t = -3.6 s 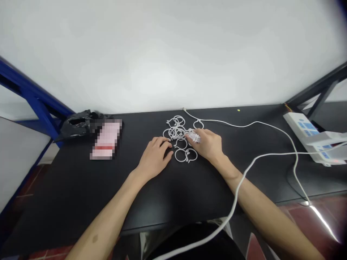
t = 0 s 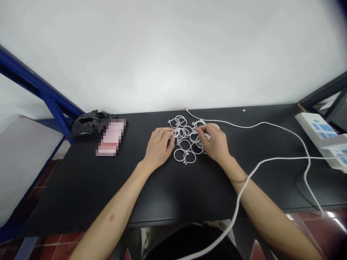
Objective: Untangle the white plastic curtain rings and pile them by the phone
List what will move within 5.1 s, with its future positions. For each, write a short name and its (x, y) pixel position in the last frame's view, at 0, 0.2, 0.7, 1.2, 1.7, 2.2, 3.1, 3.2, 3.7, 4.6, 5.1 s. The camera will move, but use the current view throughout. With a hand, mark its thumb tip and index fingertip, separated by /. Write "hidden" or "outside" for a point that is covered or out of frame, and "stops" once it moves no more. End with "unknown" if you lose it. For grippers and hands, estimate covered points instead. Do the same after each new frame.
white plastic curtain ring: hidden hidden (177, 137) (178, 138) (181, 140) (181, 144) (179, 143) (178, 143) (178, 142) (177, 142) (143, 129)
left hand: (173, 138)/(175, 137) (172, 137)/(174, 136) (170, 135)/(172, 135) (172, 135)/(173, 133) (177, 142)/(181, 137) (174, 139)/(179, 132) (182, 146)/(182, 136) (182, 147)/(182, 137) (181, 147)/(181, 133) (180, 147)/(180, 136) (148, 129)/(141, 118)
right hand: (199, 130)/(198, 132) (200, 129)/(198, 130) (185, 142)/(184, 131) (184, 144)/(181, 138) (185, 142)/(184, 137) (184, 147)/(178, 141) (187, 142)/(182, 137) (186, 143)/(182, 139) (187, 142)/(184, 139) (186, 142)/(181, 139) (177, 155)/(182, 149)

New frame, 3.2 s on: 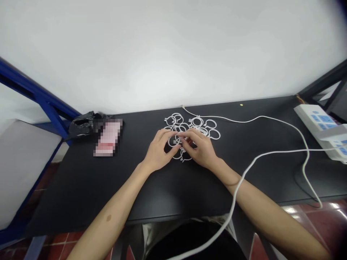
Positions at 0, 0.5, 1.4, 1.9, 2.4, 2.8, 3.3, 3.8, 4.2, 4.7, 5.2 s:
white plastic curtain ring: (173, 140) (173, 139) (172, 139) (139, 128) (133, 128) stops
white plastic curtain ring: (177, 153) (177, 153) (177, 153) (177, 153) (177, 153) (176, 152) (172, 144) (171, 143) (167, 139) (149, 135) (130, 130)
left hand: (179, 144)/(178, 134) (178, 144)/(177, 130) (176, 144)/(176, 133) (145, 128)/(137, 117) (183, 160)/(177, 145) (181, 160)/(176, 149) (176, 148)/(172, 140) (176, 147)/(172, 138) (171, 143)/(168, 135) (151, 134)/(157, 125) (166, 139)/(168, 137)
right hand: (182, 140)/(178, 136) (183, 139)/(179, 136) (182, 139)/(177, 137) (174, 153)/(178, 147) (185, 137)/(185, 140) (184, 137)/(184, 140) (185, 144)/(178, 139) (182, 142)/(179, 141) (181, 140)/(177, 135) stops

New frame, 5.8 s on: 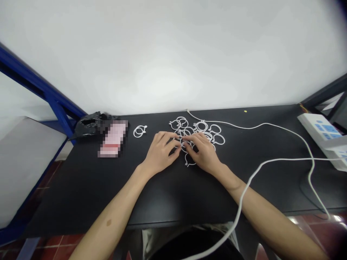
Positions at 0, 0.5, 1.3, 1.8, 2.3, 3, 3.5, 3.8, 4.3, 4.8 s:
white plastic curtain ring: (178, 139) (177, 145) (168, 139) (139, 129) (137, 134) stops
white plastic curtain ring: hidden hidden hidden hidden (181, 140) (179, 142) (177, 142) (150, 127) (145, 128) (145, 128)
left hand: (178, 147)/(180, 146) (181, 149)/(182, 136) (173, 141)/(173, 132) (147, 130)/(145, 121) (178, 145)/(180, 140) (180, 147)/(180, 132) (180, 148)/(181, 137) (153, 131)/(151, 120) (153, 133)/(149, 122) (177, 146)/(182, 138)
right hand: (186, 144)/(182, 139) (185, 146)/(181, 144) (183, 145)/(181, 138) (182, 149)/(184, 148) (184, 145)/(183, 145) (188, 142)/(183, 141) (184, 143)/(182, 137) (180, 151)/(181, 145) (182, 149)/(184, 147) (183, 147)/(181, 147)

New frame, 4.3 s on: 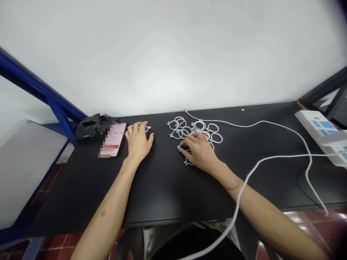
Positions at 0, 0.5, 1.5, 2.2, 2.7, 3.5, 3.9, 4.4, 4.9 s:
white plastic curtain ring: (185, 147) (179, 143) (177, 144) (142, 130) (145, 131) stops
white plastic curtain ring: hidden hidden hidden (177, 134) (177, 134) (176, 135) (177, 141) (176, 144) (175, 144)
white plastic curtain ring: hidden hidden hidden hidden hidden (180, 135) (178, 140) (179, 144) (179, 144)
left hand: (151, 133)/(148, 122) (175, 145)/(180, 137) (181, 149)/(179, 137) (145, 132)/(142, 124) (147, 134)/(143, 125) (174, 146)/(172, 131) (179, 148)/(177, 135) (177, 149)/(181, 137) (178, 150)/(180, 137)
right hand: (180, 149)/(182, 146) (181, 146)/(179, 146) (184, 143)/(180, 143) (184, 141)/(183, 137) (181, 145)/(180, 139) (179, 145)/(175, 143) (180, 145)/(178, 144) (183, 143)/(178, 139) (184, 143)/(180, 143)

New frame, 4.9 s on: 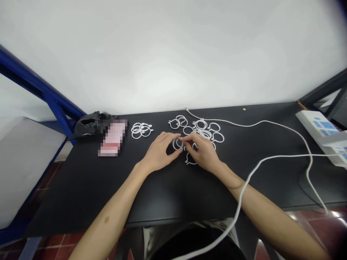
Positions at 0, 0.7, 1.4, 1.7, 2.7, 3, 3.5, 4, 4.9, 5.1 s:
white plastic curtain ring: (177, 144) (151, 128) (154, 131) stops
white plastic curtain ring: (181, 144) (182, 143) (177, 142) (176, 147) (177, 146) (172, 139) (152, 127) (154, 125) stops
white plastic curtain ring: (188, 131) (188, 131) (188, 131) (188, 131) (188, 131) (188, 131) (188, 131) (188, 131) (182, 137) (182, 140)
left hand: (180, 149)/(182, 136) (152, 131)/(150, 121) (173, 145)/(175, 131) (181, 152)/(182, 140) (181, 152)/(180, 139) (176, 142)/(175, 132) (156, 128)/(152, 119) (161, 132)/(159, 123) (178, 143)/(180, 139) (180, 145)/(180, 144)
right hand: (186, 143)/(182, 142) (182, 144)/(180, 140) (184, 146)/(181, 145) (183, 146)/(178, 146) (183, 144)/(180, 146) (183, 144)/(181, 135) (182, 145)/(179, 140) (192, 136)/(190, 132) (185, 143)/(182, 143) (184, 143)/(182, 141)

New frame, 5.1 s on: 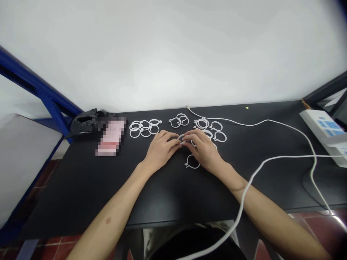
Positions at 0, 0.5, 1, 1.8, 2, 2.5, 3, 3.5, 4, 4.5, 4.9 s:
white plastic curtain ring: (183, 139) (181, 139) (179, 140) (143, 121) stops
white plastic curtain ring: hidden hidden hidden (197, 138) (197, 138) (195, 143) (186, 142) (173, 141) (176, 143) (183, 139) (180, 139)
left hand: (180, 144)/(180, 143) (180, 144)/(183, 144) (187, 148)/(185, 133) (149, 123)/(145, 115) (165, 131)/(167, 125) (181, 147)/(184, 146) (183, 147)/(184, 142) (173, 139)/(177, 136) (178, 137)/(181, 140) (178, 142)/(182, 142) (179, 143)/(184, 137)
right hand: (185, 143)/(183, 140) (188, 140)/(185, 137) (189, 142)/(185, 137) (195, 135)/(194, 132) (202, 132)/(203, 132) (196, 141)/(195, 136) (189, 144)/(187, 139) (193, 139)/(192, 138) (185, 147)/(183, 142) (191, 140)/(188, 135) (190, 141)/(187, 138)

